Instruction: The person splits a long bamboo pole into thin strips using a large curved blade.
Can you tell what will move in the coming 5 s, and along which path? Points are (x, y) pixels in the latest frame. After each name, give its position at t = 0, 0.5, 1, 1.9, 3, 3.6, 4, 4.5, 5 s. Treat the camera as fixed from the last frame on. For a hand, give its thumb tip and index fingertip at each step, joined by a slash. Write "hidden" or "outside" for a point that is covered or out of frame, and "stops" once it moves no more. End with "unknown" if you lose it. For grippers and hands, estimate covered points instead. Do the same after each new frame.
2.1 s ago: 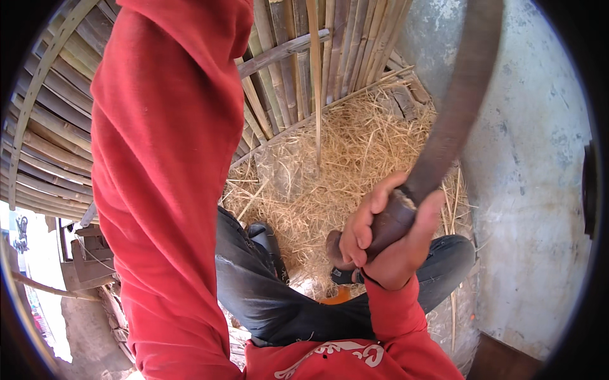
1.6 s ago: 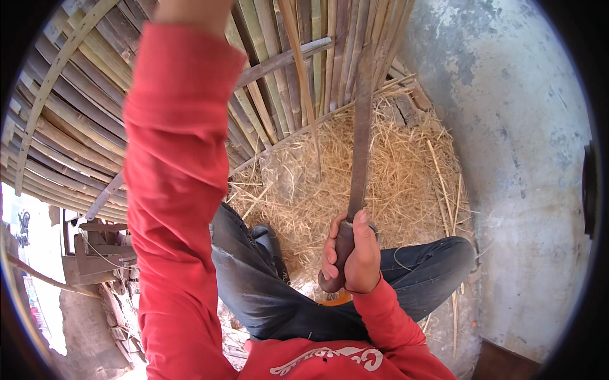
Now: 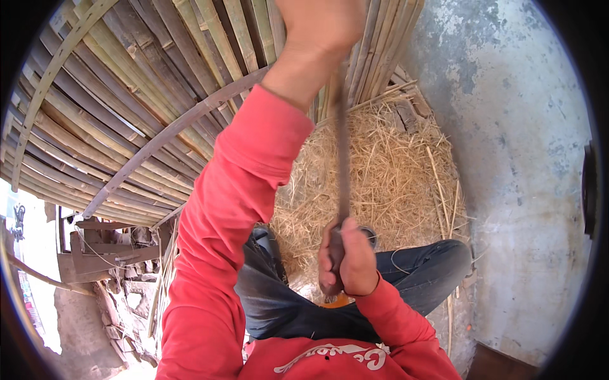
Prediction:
long machete with dark wooden handle: (344, 180) (345, 190) (338, 205) (429, 165) (337, 191) (407, 156) (343, 195) (332, 217) (327, 206)
thin bamboo strip: (330, 90) (334, 62) (334, 71) (322, 77) (338, 80) (316, 84) (297, 86) (317, 85) (321, 91)
right hand: (369, 217)/(337, 237) (377, 222)/(343, 247) (364, 238)/(339, 259) (416, 214)/(372, 230) (339, 204)/(324, 223) (392, 199)/(349, 193) (353, 211)/(331, 232) (336, 224)/(327, 244) (337, 215)/(324, 234)

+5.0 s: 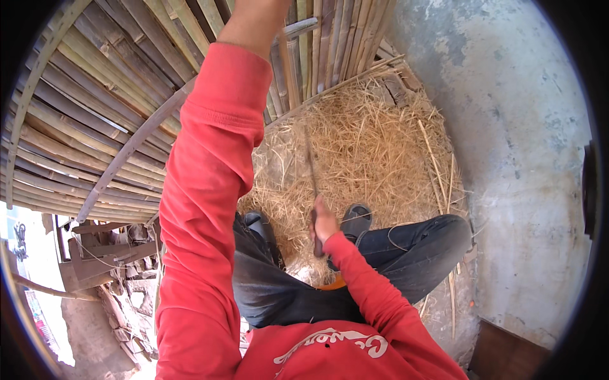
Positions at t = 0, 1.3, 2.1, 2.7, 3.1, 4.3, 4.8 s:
long machete with dark wooden handle: (314, 185) (298, 155) (294, 186) (313, 151) (314, 158) (313, 172) (301, 194)
thin bamboo strip: (285, 62) (215, 79) (248, 67) (251, 65) (269, 66) (251, 67) (258, 63)
right hand: (325, 193)/(314, 214) (306, 186)/(300, 206) (307, 192)/(300, 208) (318, 174)/(305, 195) (321, 175)/(307, 197) (318, 189)/(304, 208) (306, 205)/(299, 226)

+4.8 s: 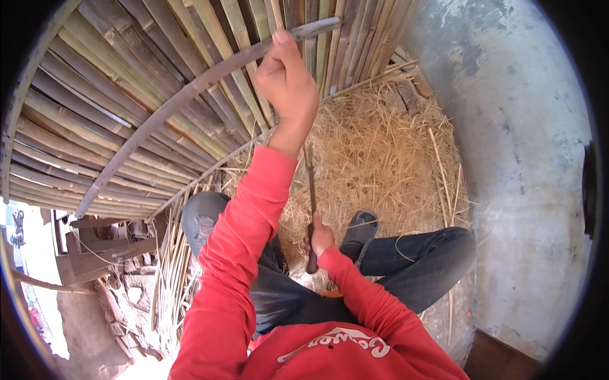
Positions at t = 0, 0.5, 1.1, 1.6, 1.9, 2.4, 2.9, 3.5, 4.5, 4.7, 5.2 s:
long machete with dark wooden handle: (312, 199) (311, 214) (313, 207) (311, 213) (319, 196) (315, 219) (314, 221) (313, 223) (318, 189) (315, 210) (328, 181)
thin bamboo strip: (286, 62) (283, 59) (266, 69) (263, 68) (252, 70) (254, 69) (259, 67) (259, 67) (250, 69) (253, 69) (254, 71)
left hand: (279, 32)/(297, 69) (273, 33)/(288, 70) (258, 40)/(275, 78) (249, 40)/(272, 75) (238, 42)/(264, 77) (243, 43)/(263, 76) (246, 40)/(267, 76) (248, 43)/(265, 77) (237, 43)/(262, 76) stops
right hand: (317, 212)/(308, 233) (315, 221)/(308, 237) (307, 243)/(311, 248) (308, 249)/(312, 253) (306, 244)/(311, 249) (309, 257)/(313, 259) (306, 256)/(309, 258) (305, 255)/(307, 257) (305, 239)/(308, 242) (310, 245)/(312, 248) (307, 234)/(311, 238)

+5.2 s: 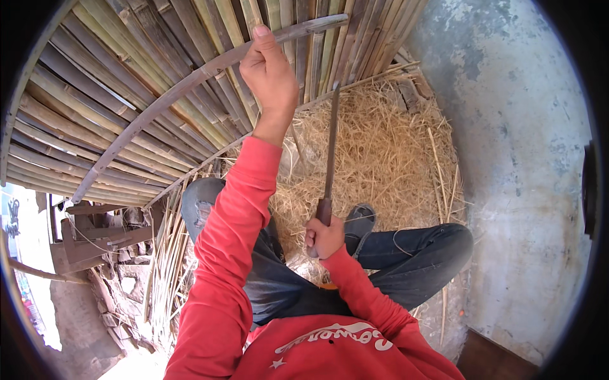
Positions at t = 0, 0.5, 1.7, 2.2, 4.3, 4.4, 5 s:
long machete with dark wooden handle: (330, 171) (325, 210) (350, 155) (324, 184) (321, 204) (322, 203) (330, 173)
thin bamboo strip: (267, 57) (270, 57) (268, 63) (272, 65) (260, 69) (255, 70) (271, 68)
left hand: (256, 29)/(275, 65) (262, 30)/(279, 65) (242, 30)/(259, 75) (247, 37)/(261, 81) (241, 46)/(272, 84) (235, 46)/(268, 84) (257, 44)/(284, 80)
right hand: (307, 223)/(311, 227) (311, 240)/(316, 243) (313, 212)/(316, 216) (312, 228)/(315, 230) (311, 242)/(316, 243) (312, 240)/(317, 242) (309, 222)/(312, 224)

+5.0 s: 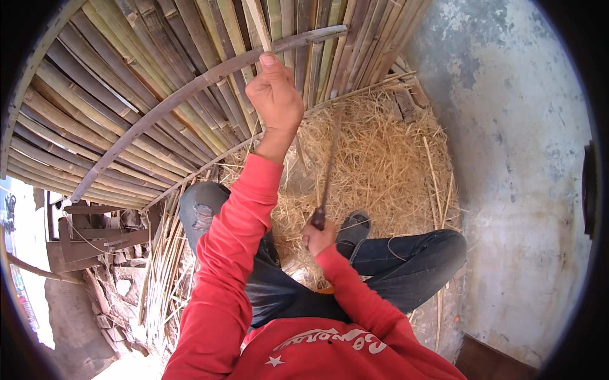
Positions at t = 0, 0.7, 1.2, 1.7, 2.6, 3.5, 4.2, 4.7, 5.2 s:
long machete with dark wooden handle: (327, 180) (333, 163) (344, 158) (328, 189) (321, 179) (362, 148) (376, 144) (319, 191) (304, 219)
thin bamboo strip: (274, 78) (277, 76) (275, 83) (276, 80) (291, 76) (289, 76) (306, 79) (308, 78) (285, 79)
left hand: (262, 54)/(285, 90) (284, 50)/(284, 77) (261, 60)/(282, 90) (268, 59)/(289, 89) (286, 52)/(295, 85) (281, 55)/(291, 89) (307, 51)/(311, 83) (309, 51)/(314, 84) (286, 49)/(295, 85)
right hand: (306, 228)/(308, 230) (310, 211)/(312, 214) (318, 211)/(320, 214) (315, 232)/(319, 233) (313, 227)/(316, 228) (338, 198)/(340, 203) (345, 189)/(348, 196) (309, 232)/(313, 237) (298, 252)/(300, 256)

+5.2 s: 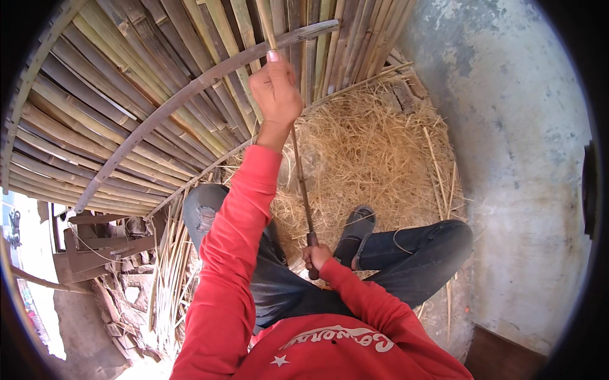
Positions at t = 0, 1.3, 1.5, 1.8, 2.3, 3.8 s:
long machete with dark wooden handle: (308, 217) (357, 149) (324, 199) (326, 199) (319, 199) (324, 208)
thin bamboo strip: (279, 76) (266, 88) (278, 84) (264, 83) (280, 80) (281, 80)
left hand: (277, 47)/(289, 82) (249, 68)/(275, 95) (262, 63)/(284, 90) (249, 62)/(274, 88) (269, 55)/(286, 84) (273, 51)/(283, 82)
right hand: (304, 250)/(306, 253) (326, 206)/(330, 210) (319, 232)/(320, 237) (318, 230)/(323, 231) (312, 233)/(313, 235) (325, 223)/(327, 230)

